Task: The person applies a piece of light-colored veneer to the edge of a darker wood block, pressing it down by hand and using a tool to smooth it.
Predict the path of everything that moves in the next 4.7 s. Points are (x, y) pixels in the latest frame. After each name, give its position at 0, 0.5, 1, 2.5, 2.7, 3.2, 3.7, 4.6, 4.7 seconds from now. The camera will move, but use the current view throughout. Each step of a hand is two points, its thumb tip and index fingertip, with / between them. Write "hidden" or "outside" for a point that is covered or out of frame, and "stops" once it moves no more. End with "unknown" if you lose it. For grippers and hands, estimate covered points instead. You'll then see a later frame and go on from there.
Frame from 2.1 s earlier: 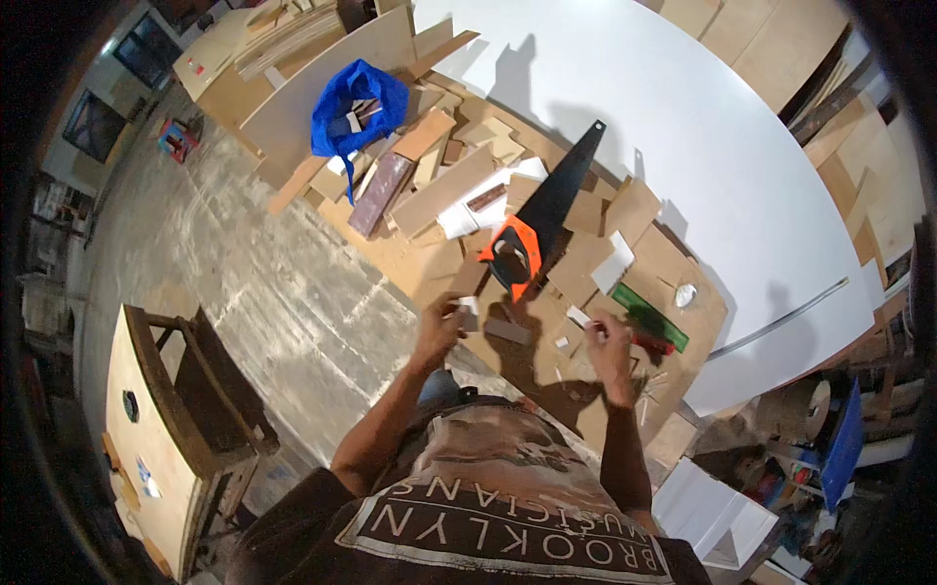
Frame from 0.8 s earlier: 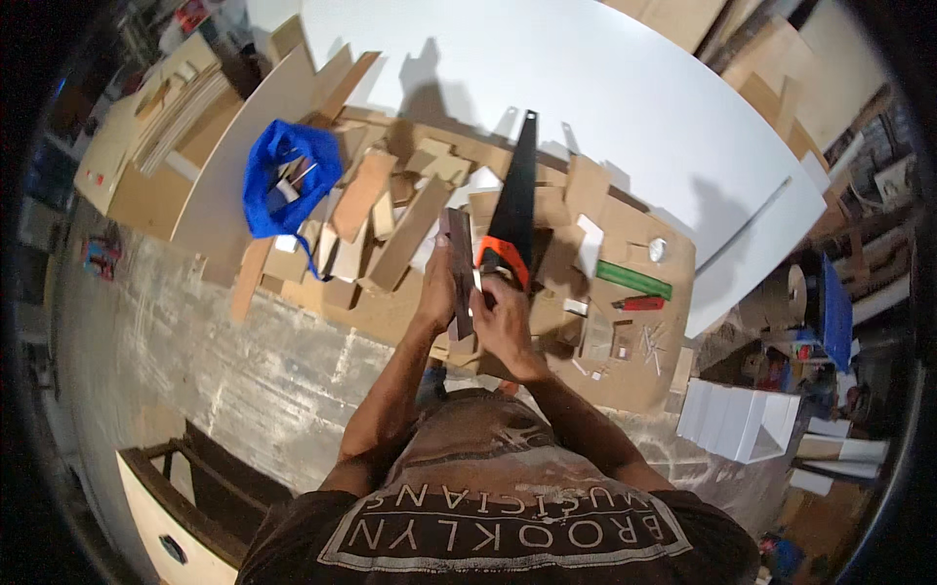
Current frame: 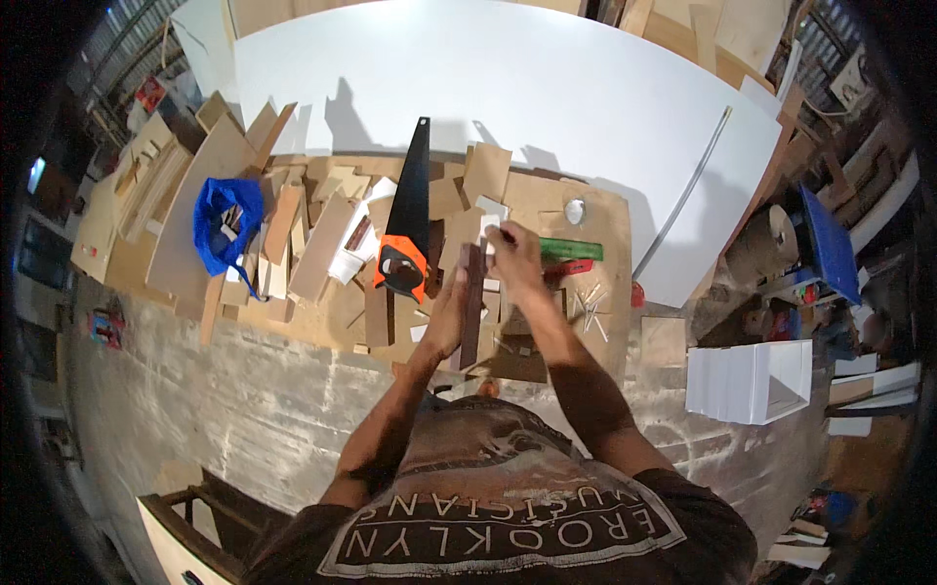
dark brown sanding block: (470, 304) (468, 302) (469, 298) (486, 288) (485, 287) (481, 300) (460, 286) (483, 332) (460, 323)
white rectangular veneer piece: (490, 233) (484, 265) (484, 330) (509, 267) (513, 281) (524, 236) (480, 287) (490, 239) (499, 240)
left hand: (456, 269)/(474, 268) (450, 265)/(477, 271) (457, 262)/(478, 267) (456, 251)/(491, 260) (459, 253)/(493, 265) (452, 269)/(482, 265) (440, 251)/(469, 245) (463, 302)/(479, 302) (437, 294)/(463, 292)
right hand: (487, 236)/(491, 242) (482, 274)/(488, 274) (488, 302)/(490, 302) (498, 280)/(497, 282) (501, 279)/(499, 282) (519, 230)/(520, 228) (488, 292)/(489, 285) (493, 241)/(491, 247) (505, 241)/(498, 245)

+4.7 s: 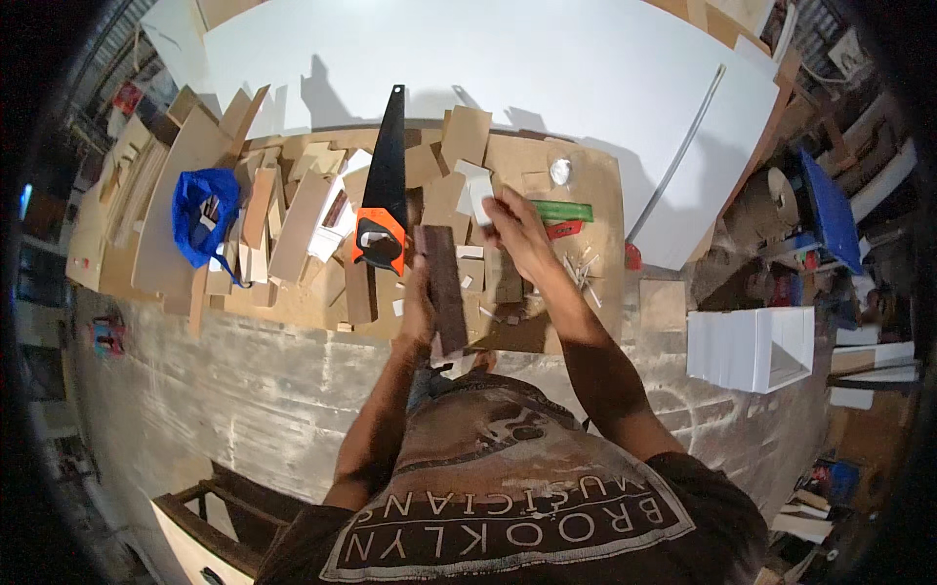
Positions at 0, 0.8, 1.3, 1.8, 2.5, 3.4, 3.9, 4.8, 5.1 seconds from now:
dark brown sanding block: (442, 290) (446, 277) (459, 281) (430, 272) (389, 305) (405, 259) (426, 263) (446, 264) (463, 266)
white rectangular veneer piece: (482, 200) (474, 243) (464, 224) (433, 247) hidden (532, 221) stops
white rectangular veneer piece: (470, 252) (470, 252) (470, 252) (470, 252) (470, 252) (451, 250) (440, 295) (459, 275) (467, 240)
left hand: (419, 260)/(448, 256) (420, 246)/(452, 247) (430, 247)/(460, 242) (411, 243)/(420, 223) (359, 284)/(381, 280) (385, 229)/(413, 228) (415, 229)/(442, 237) (429, 235)/(451, 243) (425, 229)/(462, 227)
right hand: (489, 201)/(482, 206) (481, 234)/(469, 237) (469, 245)/(475, 238) (445, 255)/(440, 247) (515, 233)/(512, 226) (455, 254)/(458, 249) (450, 280)/(448, 275) (454, 274)/(466, 259) (481, 228)/(481, 233)

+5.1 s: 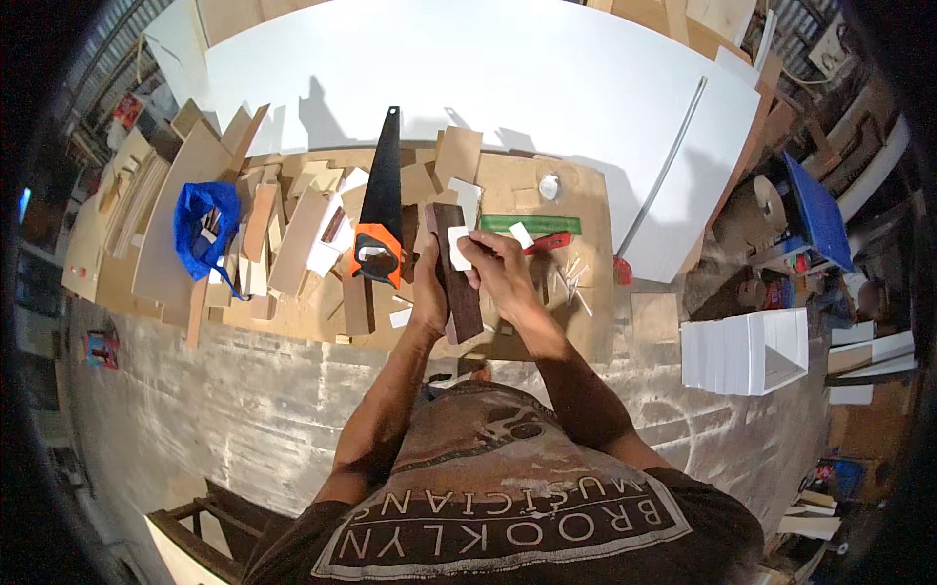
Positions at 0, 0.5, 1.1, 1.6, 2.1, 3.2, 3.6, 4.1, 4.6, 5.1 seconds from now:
white rectangular veneer piece: (460, 247) (484, 237) (483, 237) (481, 284) (472, 265) (472, 237) (476, 215) (480, 236) (469, 295) (470, 249)
left hand: (420, 238)/(455, 237) (448, 231)/(471, 239) (424, 235)/(451, 243) (434, 227)/(460, 233) (426, 253)/(455, 261) (448, 252)/(467, 253) (448, 249)/(461, 233) (431, 239)/(457, 245) (426, 252)/(450, 265) (425, 253)/(447, 252)
right hand: (473, 237)/(473, 242) (477, 250)/(485, 240) (484, 247)/(488, 244) (461, 282)/(466, 280) (458, 271)/(463, 265) (471, 253)/(482, 234) (477, 226)/(482, 218) (464, 240)/(468, 241) (453, 302)/(457, 295) (460, 269)/(459, 262)

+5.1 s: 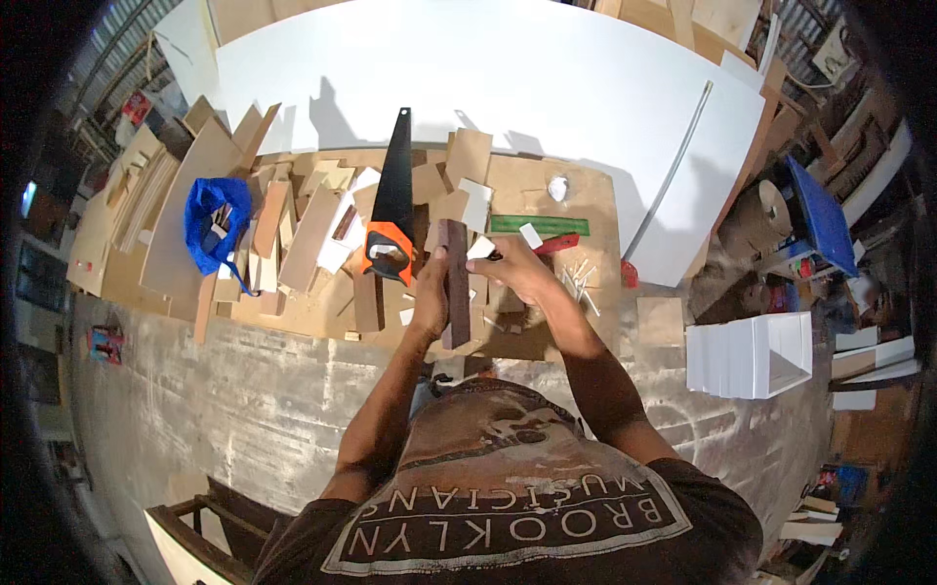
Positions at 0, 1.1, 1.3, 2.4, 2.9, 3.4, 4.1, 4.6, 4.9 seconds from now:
dark brown sanding block: (454, 284) (482, 271) (468, 264) (456, 269) (456, 261) (477, 273) (467, 257) (473, 252) (470, 242)
white rectangular veneer piece: (480, 249) (495, 223) (481, 284) (487, 220) (471, 236) (493, 208) (472, 217) (473, 227) (468, 220)
left hand: (437, 252)/(458, 252) (463, 236)/(484, 236) (455, 229)/(465, 220) (440, 235)/(464, 240) (433, 225)/(464, 221) (465, 237)/(480, 226) (441, 220)/(470, 220) (443, 219)/(472, 220) (445, 210)/(477, 215)
right hand: (471, 268)/(469, 262) (492, 249)/(494, 254) (483, 292)/(486, 294) (498, 214)/(487, 228) (473, 249)/(478, 249) (493, 220)/(495, 224) (474, 233)/(475, 229) (489, 237)/(481, 221) (481, 240)/(476, 222)

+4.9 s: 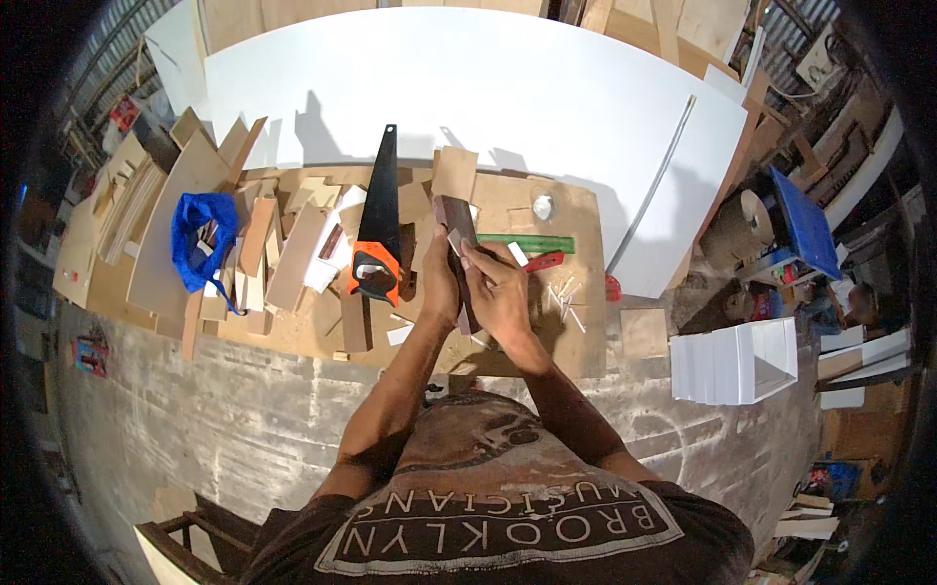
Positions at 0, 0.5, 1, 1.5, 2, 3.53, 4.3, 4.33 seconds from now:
dark brown sanding block: (460, 263) (473, 271) (475, 266) (481, 274) (472, 271) (353, 306) (361, 380) (363, 383)
white rectangular veneer piece: (458, 243) (478, 223) (491, 218) (495, 229) (491, 276) (537, 303) (504, 267) (504, 267)
left hand: (435, 232)/(466, 237) (450, 237)/(476, 237) (452, 229)/(482, 234) (461, 238)/(487, 244) (457, 232)/(477, 231) (334, 279)/(355, 279) (337, 358)/(356, 357) (339, 361)/(356, 357)
right hand: (471, 262)/(466, 244) (486, 251)/(484, 239) (491, 228)/(486, 238) (494, 235)/(490, 247) (489, 284)/(490, 291) (533, 298)/(539, 287) (495, 285)/(498, 286) (486, 294)/(489, 294)

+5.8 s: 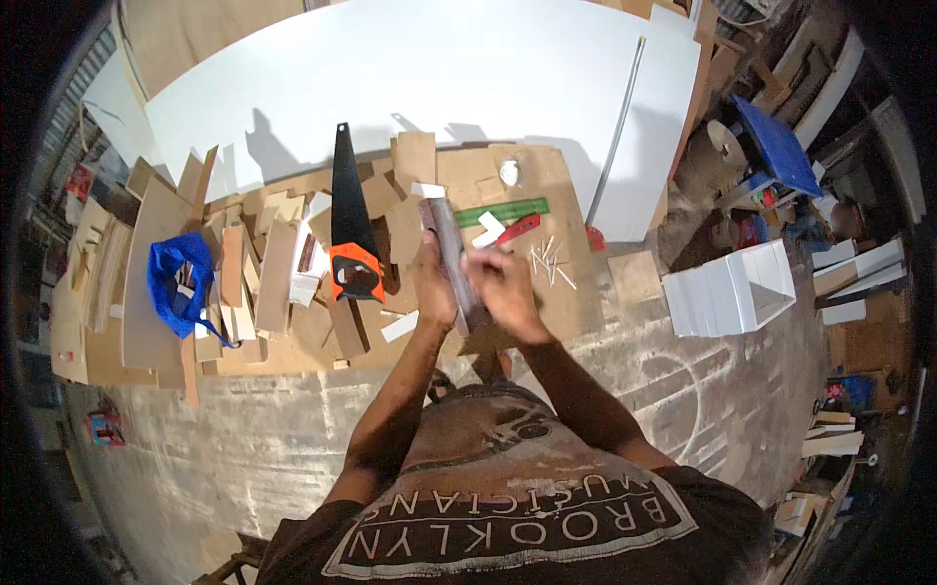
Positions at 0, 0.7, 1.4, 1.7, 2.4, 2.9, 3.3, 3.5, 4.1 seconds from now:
tiny white veneer square: (466, 257) (471, 287) (485, 219) (465, 243) (475, 237) (475, 264) (470, 239) (463, 240) hidden
right hand: (477, 264)/(473, 261) (474, 277)/(470, 279) (492, 217)/(488, 217) (473, 250)/(468, 245) (482, 239)/(479, 230) (478, 269)/(472, 267) (470, 235)/(470, 234) (465, 238)/(464, 242) (480, 250)/(480, 259)

